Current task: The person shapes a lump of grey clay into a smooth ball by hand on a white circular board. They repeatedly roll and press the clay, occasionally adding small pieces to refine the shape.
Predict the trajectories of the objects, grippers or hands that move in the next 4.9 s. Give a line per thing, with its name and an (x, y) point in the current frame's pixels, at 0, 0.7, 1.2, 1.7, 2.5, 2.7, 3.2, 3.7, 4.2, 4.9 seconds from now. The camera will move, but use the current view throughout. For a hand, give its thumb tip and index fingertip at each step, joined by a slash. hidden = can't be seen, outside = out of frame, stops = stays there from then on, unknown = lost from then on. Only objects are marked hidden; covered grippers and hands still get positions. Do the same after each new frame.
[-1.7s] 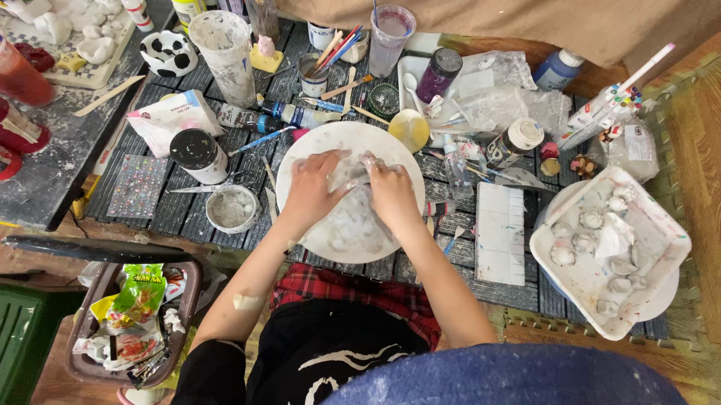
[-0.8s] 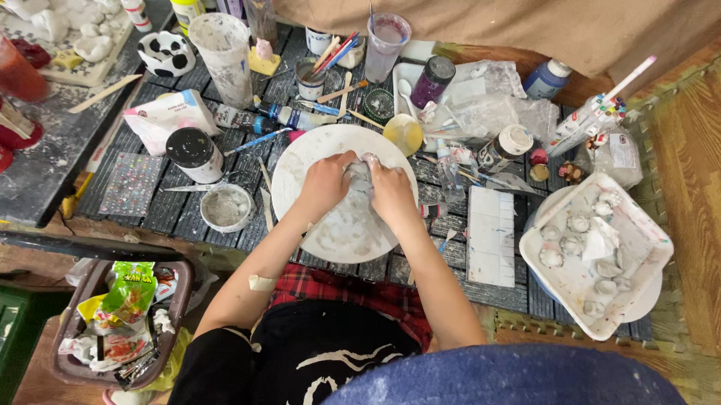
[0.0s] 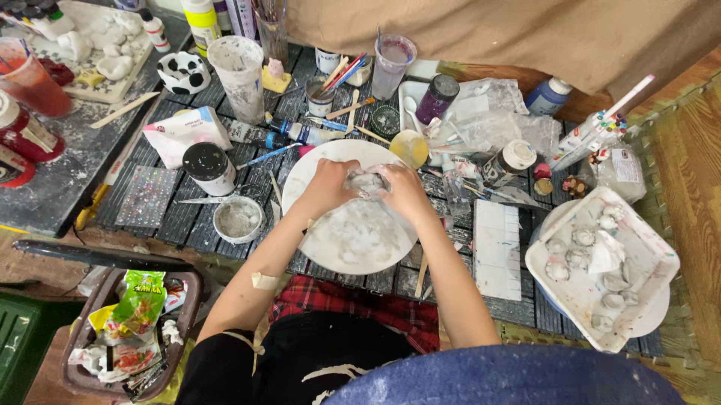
grey clay lump: (366, 182) (362, 183) (357, 178) (308, 155) (310, 200) (302, 195) (309, 203) (309, 198) stops
left hand: (360, 194)/(359, 172) (364, 196)/(358, 153) (354, 181)/(364, 164) (303, 154)/(302, 138) (302, 192)/(302, 180) (300, 193)/(294, 177) (302, 203)/(289, 178) (330, 236)/(331, 227) (330, 239)/(327, 235) (317, 215)/(307, 190)
right hand: (376, 191)/(369, 171) (378, 189)/(389, 153) (371, 218)/(370, 207) (350, 223)/(351, 210) (372, 220)/(370, 206) (368, 221)/(370, 204) (368, 226)/(375, 207) (387, 214)/(392, 202) (385, 213)/(387, 206) (384, 215)/(386, 207)

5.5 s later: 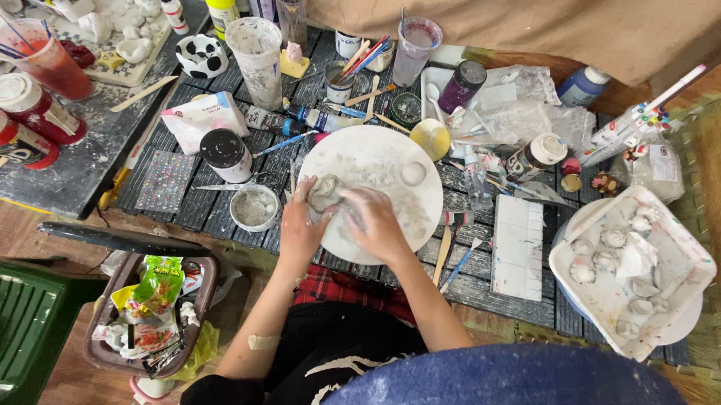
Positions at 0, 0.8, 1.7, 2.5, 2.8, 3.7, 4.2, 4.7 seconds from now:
wooden sculpting knife: (442, 255) (466, 220) (496, 236) (413, 238) (413, 239) (409, 238) (453, 236) (477, 244)
left hand: (333, 209)/(308, 178) (336, 210)/(315, 177) (352, 224)/(334, 191) (381, 238)/(384, 224) (376, 234)/(384, 224) (370, 231)/(373, 227) (332, 197)/(335, 181) (334, 203)/(326, 175)
right hand: (347, 214)/(343, 192) (434, 221)/(443, 211) (488, 258)/(493, 253) (409, 266)/(410, 257) (408, 268)/(409, 265) (409, 269)/(408, 266) (452, 264)/(454, 256) (474, 269)/(476, 262)

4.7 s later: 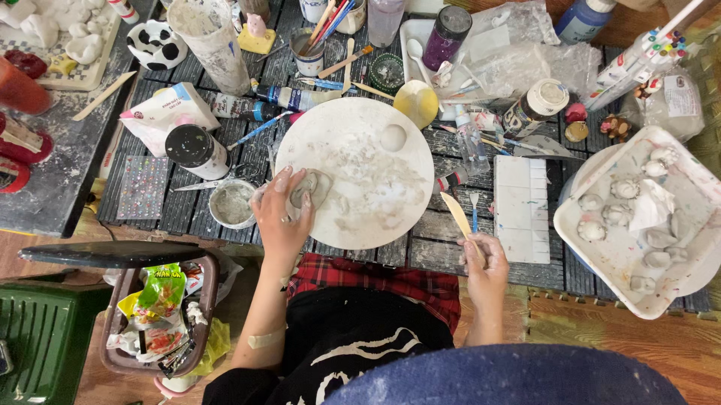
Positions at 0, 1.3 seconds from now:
wooden sculpting knife: (462, 223) (432, 229)
left hand: (305, 199)/(290, 171) (285, 233)/(267, 228)
right hand: (467, 244)/(469, 237) (440, 235)/(446, 228)

